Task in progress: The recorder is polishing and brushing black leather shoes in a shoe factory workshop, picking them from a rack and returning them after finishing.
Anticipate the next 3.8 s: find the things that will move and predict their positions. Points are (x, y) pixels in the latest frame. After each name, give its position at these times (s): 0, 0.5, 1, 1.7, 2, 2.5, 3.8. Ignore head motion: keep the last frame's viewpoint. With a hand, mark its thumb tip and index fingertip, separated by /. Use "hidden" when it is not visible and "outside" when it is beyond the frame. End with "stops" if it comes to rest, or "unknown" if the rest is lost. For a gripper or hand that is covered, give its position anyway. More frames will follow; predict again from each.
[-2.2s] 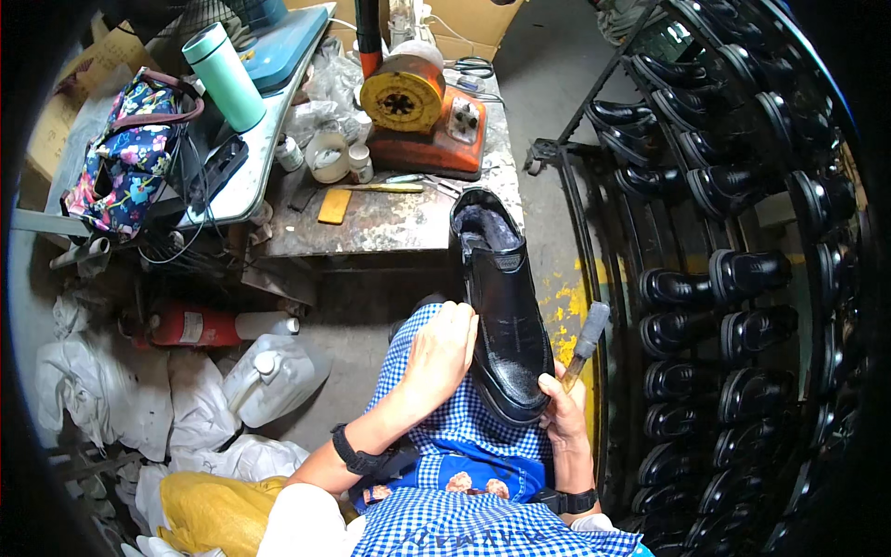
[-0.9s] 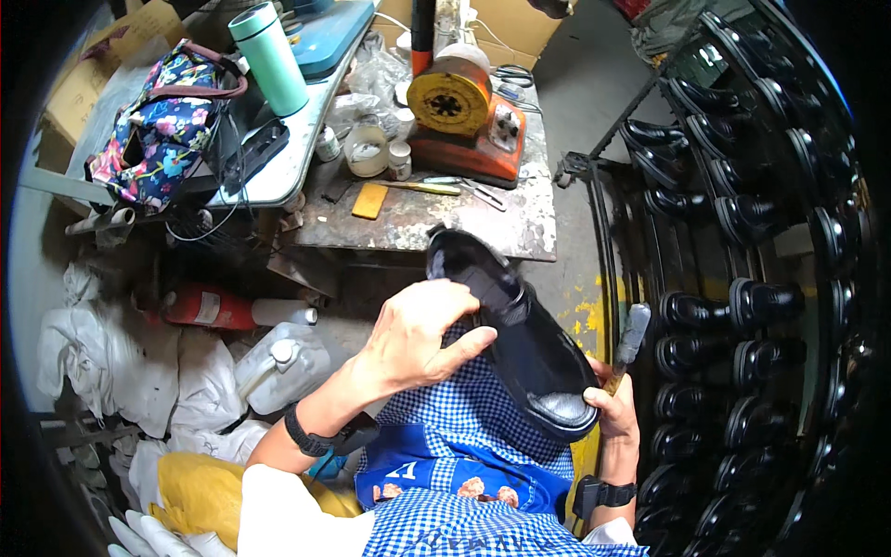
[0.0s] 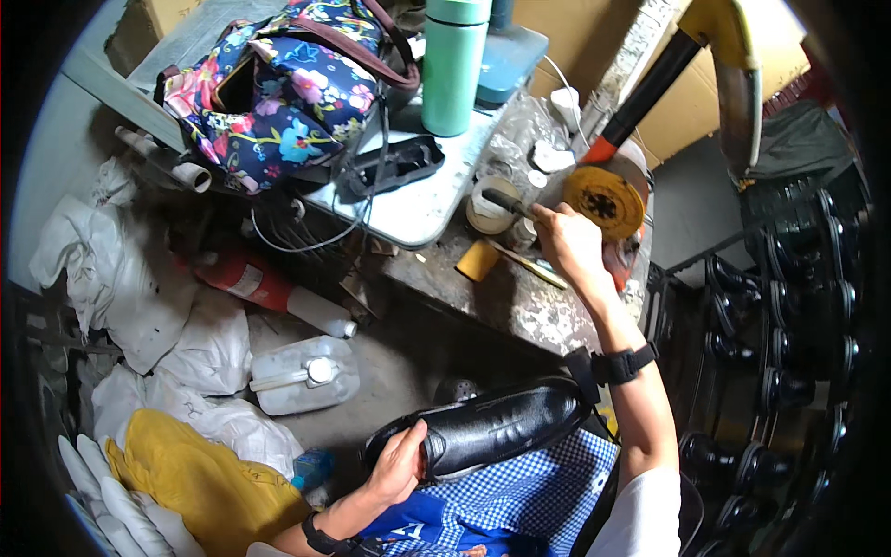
black leather shoe: (480, 429) (481, 427) (516, 438) (547, 441) (543, 438) (546, 434) (560, 440)
wooden-handled brush with gray head: (521, 207) (517, 205) (624, 322) (554, 473) (567, 453) (555, 467) (606, 467)
left hand: (420, 422)/(448, 420) (416, 422)/(444, 424) (459, 411)/(494, 415) (509, 404)/(539, 421) (511, 401)/(538, 420) (510, 398)/(534, 417) (566, 417)/(568, 425)
right hand: (539, 223)/(535, 208) (543, 221)/(531, 209) (653, 373)/(649, 349) (589, 485)/(592, 469) (596, 473)/(600, 455) (588, 480)/(589, 466) (616, 500)/(625, 490)

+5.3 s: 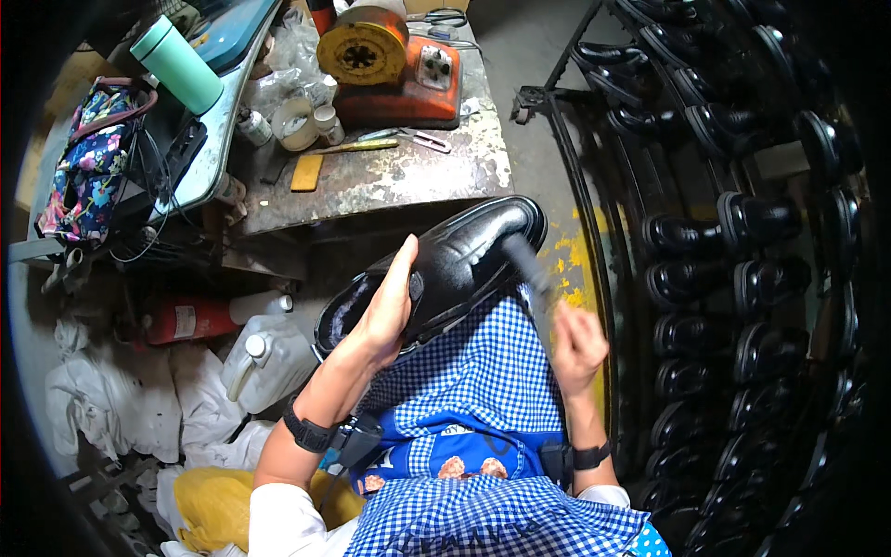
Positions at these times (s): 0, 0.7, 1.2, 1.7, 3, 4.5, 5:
black leather shoe: (434, 274) (437, 275) (437, 275) (441, 273) (536, 260) (663, 186) (663, 186)
wooden-handled brush with gray head: (536, 276) (528, 293) (518, 289) (520, 305) (620, 311) (649, 141) (644, 156)
left hand: (415, 235)/(464, 248) (410, 235)/(460, 247) (409, 237)/(460, 246) (408, 240)/(457, 247) (572, 315)/(539, 291) (560, 312)/(570, 293) (569, 325)/(576, 305)
right hand: (552, 322)/(556, 304) (568, 322)/(569, 306) (574, 305)/(572, 290) (559, 331)/(554, 318) (597, 354)/(601, 297) (623, 133)/(618, 144) (645, 134)/(646, 149)

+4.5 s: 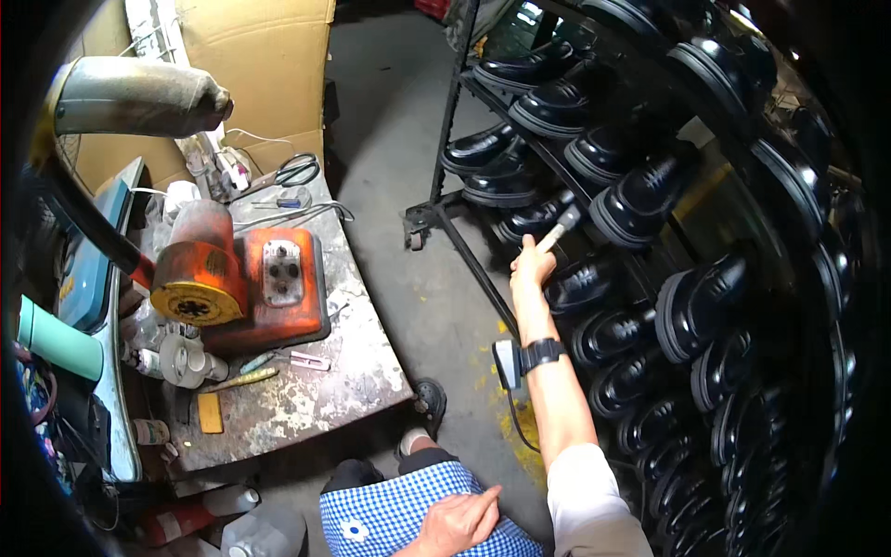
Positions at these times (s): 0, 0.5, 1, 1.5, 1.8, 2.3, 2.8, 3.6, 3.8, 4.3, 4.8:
wooden-handled brush with gray head: (555, 233) (553, 262) (550, 299) (501, 456) (475, 491) (445, 457) (483, 442) (529, 460) stops
black leather shoe: (533, 220) (545, 223) (527, 264) (411, 477) (359, 524) outside outside (281, 349) (261, 274) (232, 230) (227, 223)
left hand: (494, 503)/(498, 485) (508, 507)/(510, 490) (483, 499)/(488, 486) (383, 511)/(346, 470) (398, 531)/(352, 480) outside/(359, 514) outside/(330, 509) (329, 375)/(267, 337) (303, 307)/(260, 286) (276, 257)/(238, 247) (279, 252)/(229, 240)
right hand: (524, 237)/(522, 250) (549, 224)/(555, 239) (521, 292)/(518, 303) (467, 499)/(463, 491) (426, 546)/(445, 513) (412, 517)/(422, 507) (468, 483)/(467, 498) (489, 476)/(483, 483) (491, 473)/(487, 481) (491, 471)/(488, 475) (487, 475)/(487, 490)

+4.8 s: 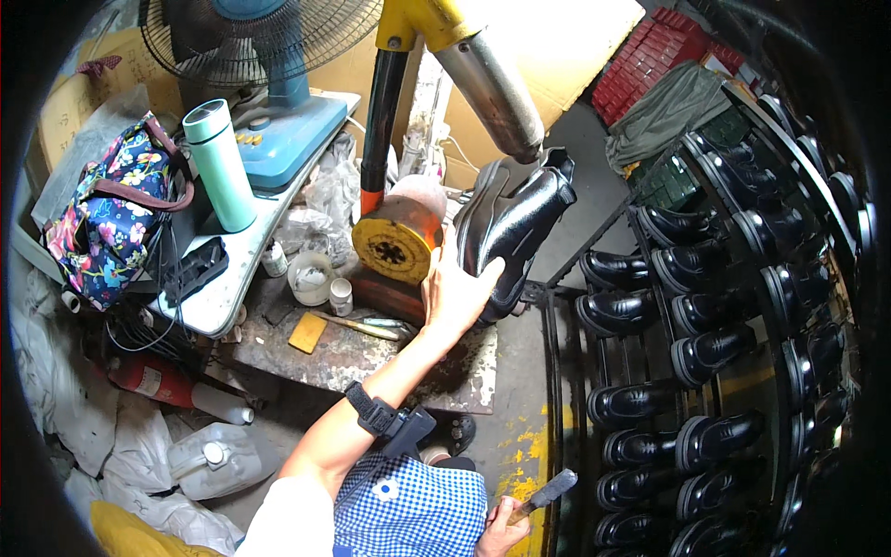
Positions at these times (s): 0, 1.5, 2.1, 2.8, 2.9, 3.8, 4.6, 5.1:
wooden-handled brush with gray head: (543, 497) (512, 459) (464, 525) (485, 517) (495, 517) (528, 527) (502, 522) (500, 517)
black leather shoe: (512, 230) (505, 426) (462, 480) (443, 483) (436, 482) (412, 532) hidden hidden
left hand: (497, 263)/(457, 228) (445, 481)/(430, 421) (412, 503)/(411, 480) (409, 542)/(389, 503) (403, 551)/(384, 507) (362, 554)/(388, 533) unknown
right hand: (508, 499)/(499, 511) (526, 492)/(529, 491) (506, 544)/(509, 542) (447, 553)/(463, 529) (446, 553)/(462, 528) (531, 555)/(526, 541) (520, 549)/(520, 548) (511, 547)/(512, 543)

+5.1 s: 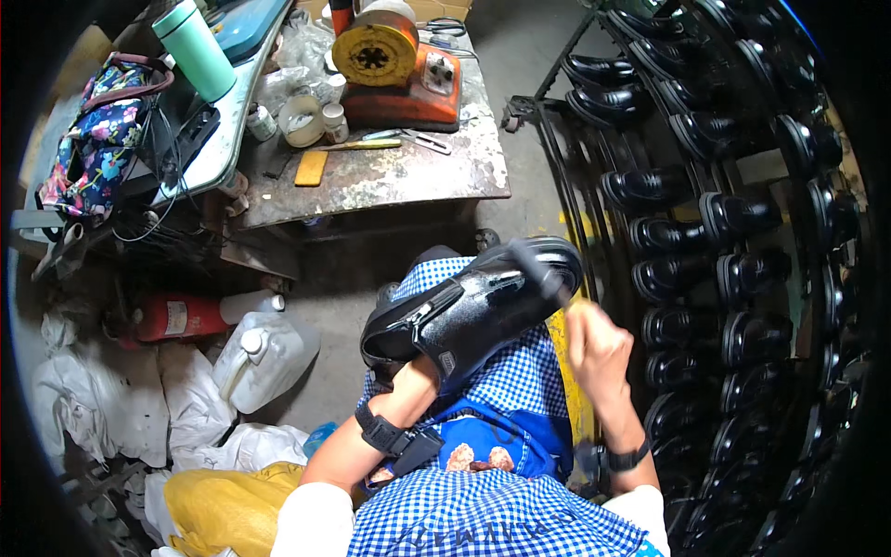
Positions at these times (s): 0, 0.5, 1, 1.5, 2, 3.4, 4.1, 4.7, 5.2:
wooden-handled brush with gray head: (548, 281) (538, 281) (553, 292) (544, 279) (552, 262) (513, 300) (506, 315) (513, 310) (513, 310)
right hand: (570, 316)/(569, 314) (561, 331)/(568, 329) (568, 323)/(571, 322) (569, 336)/(562, 295) (571, 327)/(562, 290) (589, 295)/(559, 283) (549, 333)/(538, 307) (539, 342)/(532, 317) (561, 328)/(552, 299)

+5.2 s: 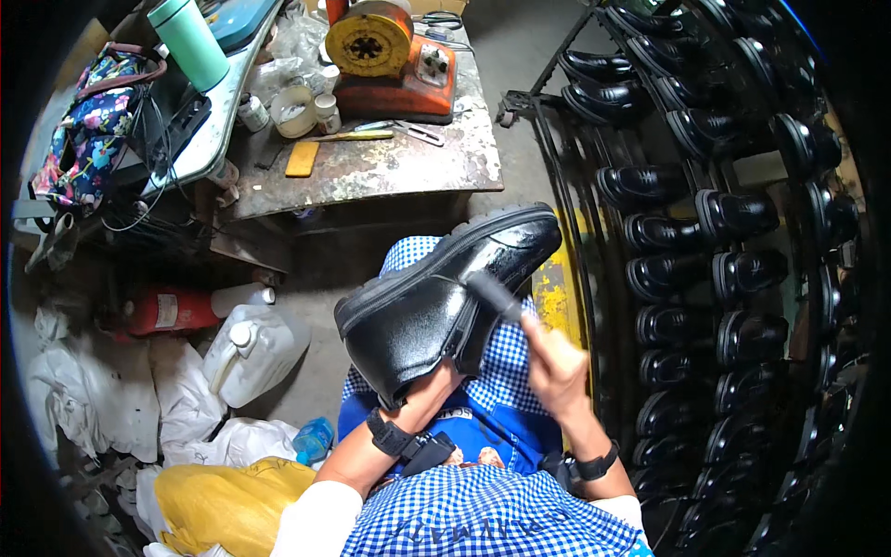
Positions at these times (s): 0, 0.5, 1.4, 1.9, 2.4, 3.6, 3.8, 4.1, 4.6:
wooden-handled brush with gray head: (504, 304) (486, 303) (521, 270) (533, 262) (546, 263) (529, 294) (519, 298) (514, 295) (500, 315)
right hand: (553, 323)/(544, 292) (544, 328)/(519, 296) (547, 317)/(539, 285) (545, 302)/(553, 273) (551, 309)/(558, 279) (558, 332)/(554, 301) (551, 339)/(539, 311) (553, 335)/(535, 310) (547, 353)/(521, 333)

